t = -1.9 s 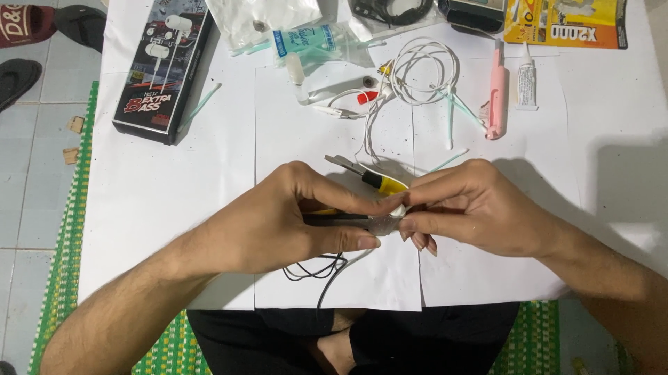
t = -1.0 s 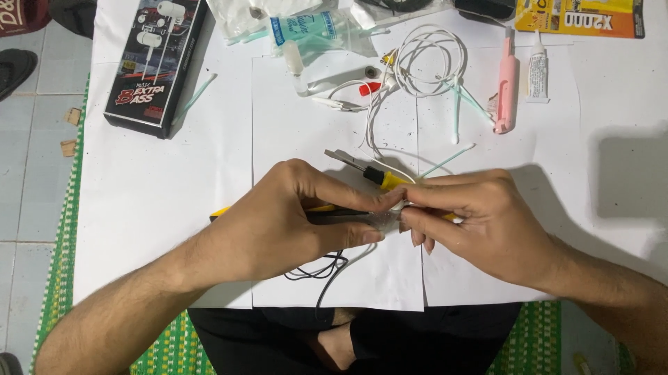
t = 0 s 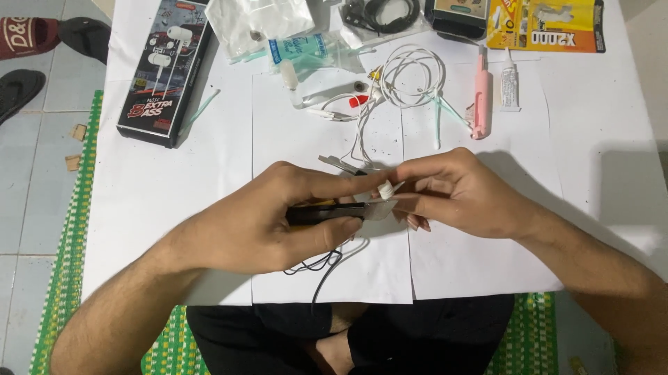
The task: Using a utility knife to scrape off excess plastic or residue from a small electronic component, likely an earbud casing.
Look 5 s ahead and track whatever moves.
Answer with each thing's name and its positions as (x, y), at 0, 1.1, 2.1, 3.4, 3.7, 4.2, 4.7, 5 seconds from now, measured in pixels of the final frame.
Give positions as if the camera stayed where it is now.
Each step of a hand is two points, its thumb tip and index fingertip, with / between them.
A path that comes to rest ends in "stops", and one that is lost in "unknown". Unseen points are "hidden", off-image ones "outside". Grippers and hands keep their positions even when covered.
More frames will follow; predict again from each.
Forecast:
white wired earphones: (386, 191) (393, 186) (401, 191) (396, 200) (395, 198) (392, 193) (393, 195) (398, 201)
left hand: (345, 234)/(385, 188) (360, 229)/(394, 181) (359, 232)/(396, 187) (355, 236)/(385, 213) (354, 233)/(383, 211) (357, 224)/(384, 205) (356, 234)/(389, 192) (353, 219)/(390, 164)
right hand: (401, 206)/(379, 191) (407, 206)/(396, 205) (414, 206)/(384, 190) (408, 220)/(386, 203) (408, 219)/(390, 199) (404, 212)/(390, 191) (408, 216)/(390, 193) (413, 220)/(389, 188)

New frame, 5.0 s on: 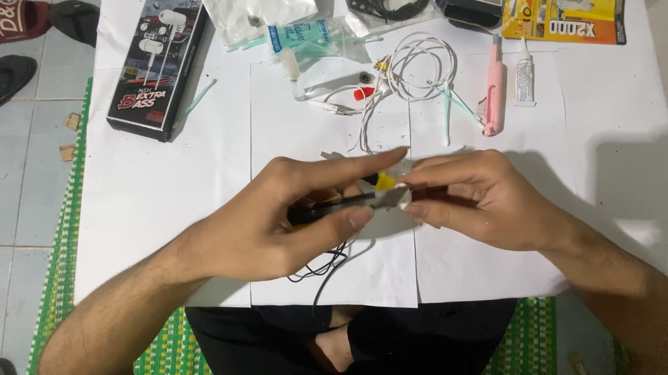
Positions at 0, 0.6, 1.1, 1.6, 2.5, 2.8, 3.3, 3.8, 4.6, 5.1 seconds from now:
black and yellow utility knife with wide blade: (336, 205) (337, 200) (340, 201) (333, 202) (346, 216) (346, 215) (346, 218) (350, 224) stops
white wired earphones: (405, 198) (391, 212) (392, 214) (395, 200) (411, 186) (409, 186) (410, 188) (414, 196) stops
left hand: (359, 219)/(400, 160) (368, 226)/(374, 205) (366, 228)/(367, 212) (363, 234)/(380, 167) (369, 235)/(408, 172) (369, 235)/(408, 165) (370, 237)/(409, 169) (368, 243)/(410, 191) (369, 246)/(411, 202) (367, 247)/(409, 200)
right hand: (420, 218)/(396, 184) (411, 221)/(385, 223) (406, 243)/(391, 206) (412, 218)/(403, 196) (421, 208)/(411, 194) (422, 203)/(407, 193) (423, 206)/(409, 199) (421, 215)/(406, 205) (424, 218)/(410, 203) (425, 219)/(412, 203)

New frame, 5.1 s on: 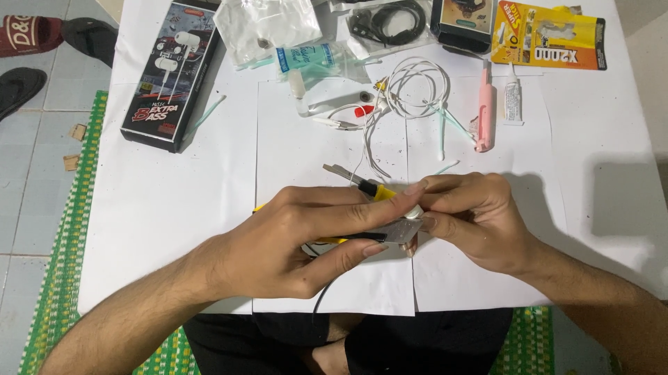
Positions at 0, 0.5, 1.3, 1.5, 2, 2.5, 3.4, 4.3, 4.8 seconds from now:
white wired earphones: (414, 211) (417, 214) (422, 214) (423, 214) (427, 216) (430, 212) (429, 212) (416, 205) (416, 202)
left hand: (369, 255)/(409, 211) (372, 255)/(411, 216) (378, 255)/(420, 205) (377, 253)/(419, 204) (384, 256)/(422, 206) (384, 253)/(423, 205) (385, 250)/(426, 203) (377, 245)/(414, 204) (371, 248)/(404, 168)
right hand: (423, 230)/(411, 215) (421, 228)/(411, 219) (425, 221)/(422, 209) (429, 220)/(426, 208) (428, 220)/(431, 202) (430, 210)/(434, 195) (428, 196)/(439, 192) (424, 227)/(403, 202) (438, 216)/(415, 191)

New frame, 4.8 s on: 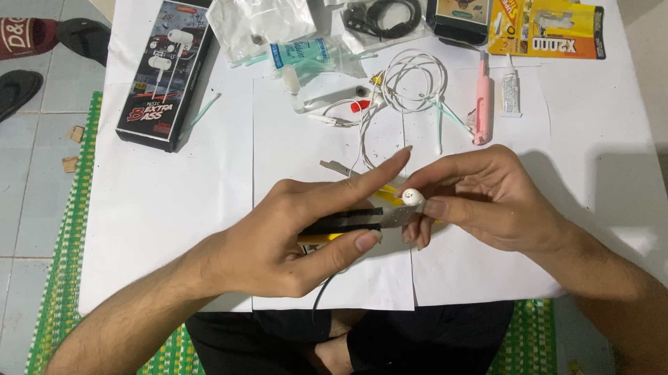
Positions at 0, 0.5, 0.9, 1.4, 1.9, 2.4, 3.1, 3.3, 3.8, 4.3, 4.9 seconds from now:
black and yellow utility knife with wide blade: (347, 221) (349, 230) (352, 231) (351, 231) (351, 231) (351, 230) (349, 233) (349, 235) (347, 235) (349, 234) (353, 234)
white wired earphones: (412, 198) (412, 203) (411, 203) (411, 202) (410, 202) (410, 202) (411, 206) (413, 209) (412, 208) (416, 208) (421, 210)
left hand: (367, 245)/(398, 163) (371, 248)/(410, 194) (374, 246)/(410, 188) (374, 245)/(410, 187) (374, 245)/(410, 188) (373, 245)/(411, 188) (371, 248)/(411, 196) (372, 252)/(412, 202) (370, 249)/(408, 203) (374, 251)/(411, 201) (379, 250)/(419, 199)
right hand: (435, 212)/(411, 187) (431, 210)/(412, 191) (430, 210)/(412, 197) (429, 209)/(411, 193) (429, 210)/(411, 193) (428, 210)/(410, 190) (422, 217)/(403, 196) (423, 220)/(405, 202) (423, 223)/(420, 210) (425, 222)/(426, 207) (424, 221)/(430, 205)

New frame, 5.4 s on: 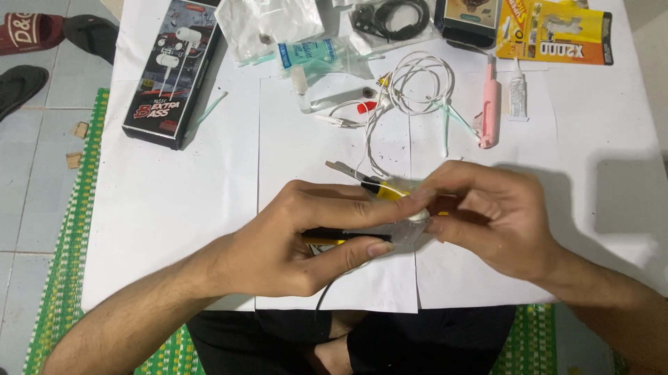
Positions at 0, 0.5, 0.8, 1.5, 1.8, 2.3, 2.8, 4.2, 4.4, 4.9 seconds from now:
white wired earphones: (419, 216) (418, 226) (418, 235) (413, 233) (411, 231) (410, 226) (409, 221) (413, 214) (414, 216) (421, 231)
left hand: (377, 256)/(414, 217) (377, 267)/(415, 227) (377, 271)/(422, 234) (369, 267)/(414, 232) (367, 264)/(410, 230) (368, 261)/(406, 228) (368, 255)/(407, 220) (373, 256)/(411, 211) (371, 258)/(407, 223) (370, 270)/(410, 239)
right hand: (429, 230)/(425, 194) (430, 240)/(408, 215) (432, 252)/(413, 226) (429, 250)/(410, 228) (427, 249)/(415, 229) (424, 246)/(416, 230) (421, 239)/(416, 222) (436, 228)/(389, 186) (430, 223)/(406, 214) (435, 244)/(414, 230)

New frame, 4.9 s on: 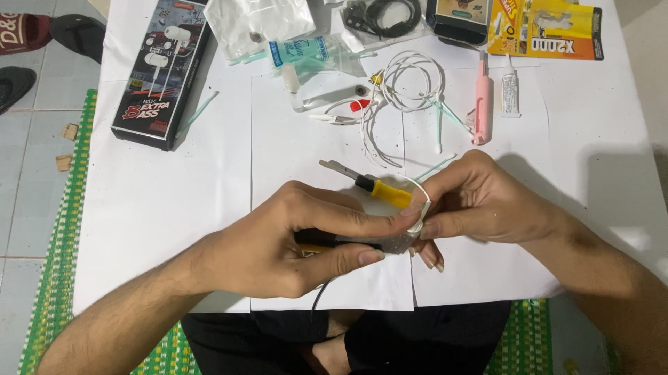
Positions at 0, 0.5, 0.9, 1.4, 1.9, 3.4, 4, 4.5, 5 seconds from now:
black and yellow utility knife with wide blade: (341, 240) (338, 234) (338, 232) (341, 231) stops
white wired earphones: (415, 227) (410, 215) (411, 211) (414, 209) (416, 208) (412, 200) (409, 205) (410, 202) (411, 199)
left hand: (366, 266)/(404, 234) (363, 256)/(400, 224) (365, 257)/(402, 216) (371, 256)/(407, 211) (370, 252)/(404, 217) (367, 247)/(404, 190) (369, 251)/(398, 214) (373, 247)/(402, 207) (374, 247)/(402, 201)
right hand: (429, 239)/(409, 226) (423, 229)/(404, 209) (421, 230)/(404, 206) (422, 230)/(413, 203) (423, 223)/(423, 192) (425, 219)/(412, 194) (419, 220)/(410, 197) (423, 215)/(420, 187) (421, 218)/(415, 191)

